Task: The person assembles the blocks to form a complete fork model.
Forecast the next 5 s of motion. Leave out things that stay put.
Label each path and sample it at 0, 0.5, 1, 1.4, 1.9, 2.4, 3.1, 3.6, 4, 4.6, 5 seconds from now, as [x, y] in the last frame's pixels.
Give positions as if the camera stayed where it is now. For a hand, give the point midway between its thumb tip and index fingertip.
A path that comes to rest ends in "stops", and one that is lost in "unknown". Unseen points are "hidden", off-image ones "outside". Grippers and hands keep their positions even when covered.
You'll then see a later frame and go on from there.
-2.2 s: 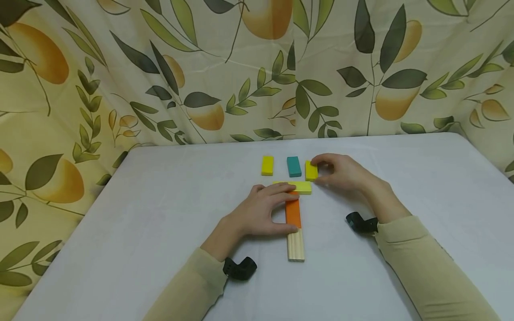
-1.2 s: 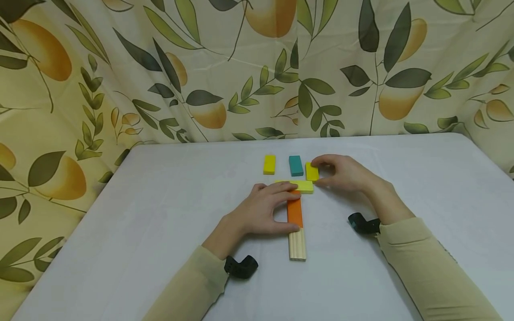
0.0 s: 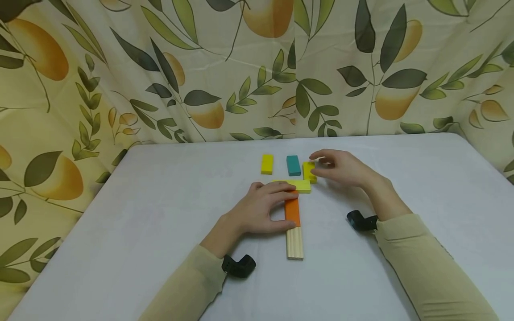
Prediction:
right hand: [319, 166] [306, 162] [301, 164] [301, 165] [299, 163] [299, 163] [298, 167] stops

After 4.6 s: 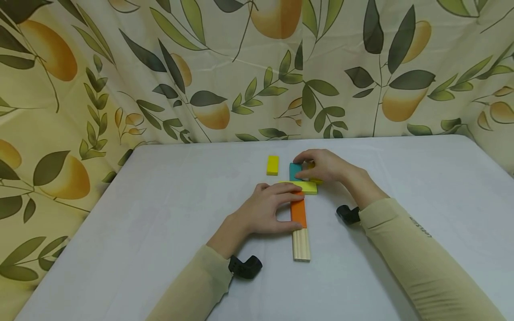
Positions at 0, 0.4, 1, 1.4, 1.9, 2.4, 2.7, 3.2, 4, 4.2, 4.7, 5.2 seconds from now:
left hand: [313, 210] [313, 211] [312, 209] [310, 205] [308, 200] [303, 193] [294, 185] [279, 168] [282, 165] stops
right hand: [303, 169] [304, 169] [304, 168] [313, 163] [317, 165] [316, 177] [314, 181] [307, 186] [305, 190] stops

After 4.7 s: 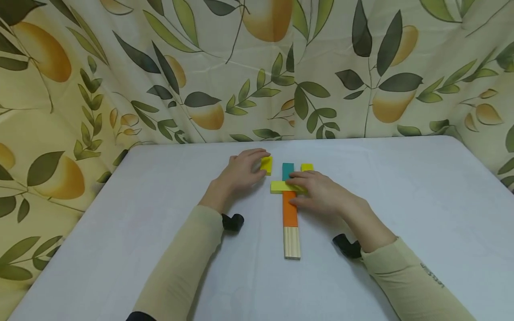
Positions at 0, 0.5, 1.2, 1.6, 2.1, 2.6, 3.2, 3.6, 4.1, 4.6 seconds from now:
left hand: [277, 162] [275, 163] [275, 168] [275, 167] [275, 167] [274, 167] [277, 170] stops

